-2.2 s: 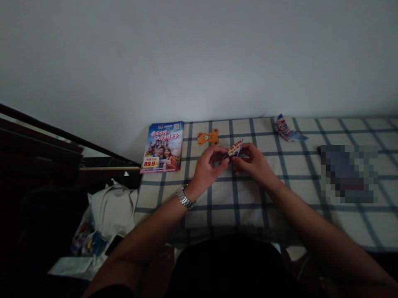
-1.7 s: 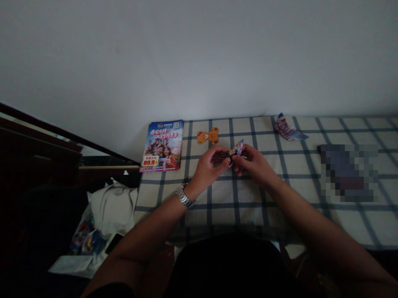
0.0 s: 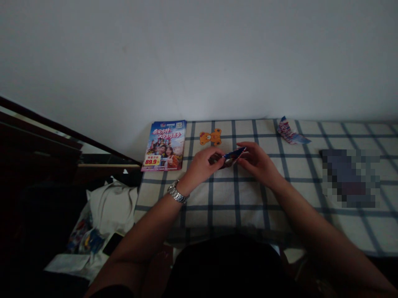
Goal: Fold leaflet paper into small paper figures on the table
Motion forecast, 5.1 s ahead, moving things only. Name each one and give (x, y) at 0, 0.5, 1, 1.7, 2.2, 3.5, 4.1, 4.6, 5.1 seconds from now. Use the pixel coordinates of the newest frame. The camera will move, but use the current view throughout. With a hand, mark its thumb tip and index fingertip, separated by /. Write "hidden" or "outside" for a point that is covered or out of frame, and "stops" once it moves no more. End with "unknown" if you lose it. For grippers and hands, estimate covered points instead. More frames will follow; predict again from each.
folded leaflet paper boat: (232, 156) (231, 158) (232, 160) (232, 163) (232, 163) (232, 165) (232, 165) (231, 163) (228, 164)
right hand: (238, 161)/(238, 146) (233, 161)/(234, 149) (234, 161)/(234, 152) (233, 164)/(231, 155) (234, 162)/(232, 155) (234, 164)/(237, 164) (236, 165)/(238, 164) (234, 160)/(234, 153) (235, 160)/(234, 149)

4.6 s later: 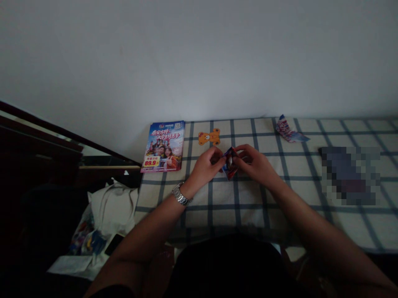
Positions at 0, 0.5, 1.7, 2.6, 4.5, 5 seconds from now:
folded leaflet paper boat: (230, 162) (227, 163) (232, 153) (233, 150) (233, 155) (231, 152)
left hand: (226, 158)/(223, 159) (223, 160)/(223, 159) (222, 156)/(223, 153) (227, 159)/(226, 158) (219, 155)/(221, 151) (220, 152)/(219, 149)
right hand: (233, 159)/(233, 152) (234, 159)/(233, 148) (244, 146)/(243, 153) (236, 162)/(230, 156) (294, 140)/(299, 131) (292, 139)/(294, 139)

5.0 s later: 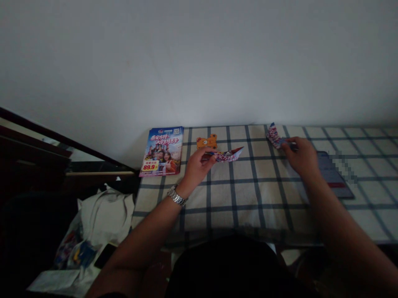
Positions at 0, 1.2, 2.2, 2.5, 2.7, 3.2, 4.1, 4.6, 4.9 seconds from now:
stack of folded paper boats: (278, 139) (223, 160) (226, 160) (226, 160) stops
left hand: (218, 156)/(217, 153) (211, 151)/(209, 147) (212, 155)/(214, 151) (212, 156)/(215, 153) (213, 158)/(216, 155) (215, 158)/(218, 156) (216, 159)/(216, 158) (216, 158)/(217, 157) (223, 173)/(225, 154)
right hand: (282, 144)/(284, 144) (236, 164)/(231, 162) (236, 167)/(242, 140) (236, 167)/(238, 151) (237, 167)/(239, 154) (238, 166)/(239, 157) (237, 165)/(235, 155) (234, 169)/(231, 156) (235, 170)/(231, 156)

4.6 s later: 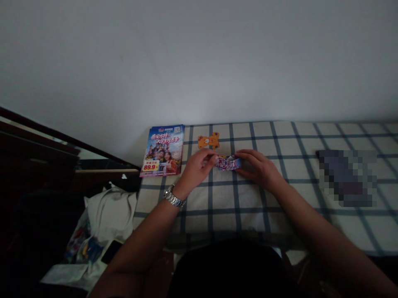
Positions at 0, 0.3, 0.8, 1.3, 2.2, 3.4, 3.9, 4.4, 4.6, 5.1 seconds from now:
left hand: (218, 158)/(219, 156) (226, 174)/(228, 154) (225, 172)/(226, 158) (226, 172)/(226, 158) (226, 173)/(225, 164) (227, 172)/(227, 163) (227, 173)/(227, 159) (227, 173)/(227, 160) (227, 173)/(225, 156) (227, 173)/(224, 156)

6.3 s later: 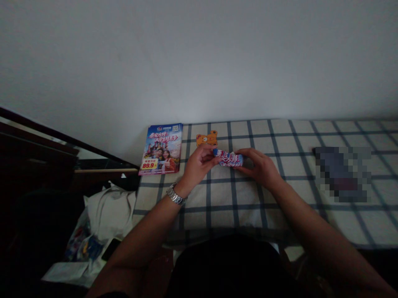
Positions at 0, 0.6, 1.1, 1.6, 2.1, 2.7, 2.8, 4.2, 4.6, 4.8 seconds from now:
folded leaflet paper boat: (228, 156) (228, 156) (227, 157) (229, 155) (243, 141) (280, 128) (280, 127) hidden hidden hidden
stack of folded paper boats: (228, 160) (227, 160) (227, 161) (228, 159) (242, 144) (279, 131) (279, 130) (277, 133) stops
left hand: (221, 160)/(215, 150) (225, 167)/(221, 151) (225, 167)/(221, 154) (223, 165)/(220, 151) (218, 158)/(217, 146) (220, 162)/(222, 155) (220, 162)/(223, 156) (222, 164)/(224, 160) (196, 167)/(199, 161) (175, 167)/(177, 162)
right hand: (236, 167)/(235, 154) (236, 168)/(234, 155) (235, 168)/(234, 156) (237, 168)/(235, 155) (250, 152)/(251, 147) (282, 138)/(285, 134) (283, 138)/(286, 134) (239, 161)/(236, 155) stops

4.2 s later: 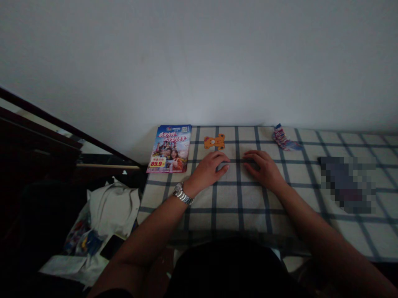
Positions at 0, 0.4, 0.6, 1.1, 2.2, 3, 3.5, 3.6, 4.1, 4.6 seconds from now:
colorful printed leaflet: (170, 148) (170, 148) (170, 148) (171, 149) (189, 146) (229, 155) (230, 158) (229, 158) (229, 154) (231, 156)
left hand: (229, 166)/(232, 163) (205, 167)/(208, 162) (184, 167)/(186, 162) (173, 172)/(175, 162) (197, 162)/(199, 161) (238, 181)/(238, 172) (229, 188)/(230, 171) (228, 189)/(230, 169) (228, 175)/(228, 171) (229, 172)/(230, 168)
right hand: (246, 165)/(243, 159) (247, 164)/(244, 159) (247, 164)/(245, 159) (247, 164)/(245, 159) (249, 162)/(246, 158) (246, 165)/(242, 157) (244, 169)/(240, 160) (244, 170)/(240, 160) (245, 172)/(241, 162) (245, 173)/(242, 171)

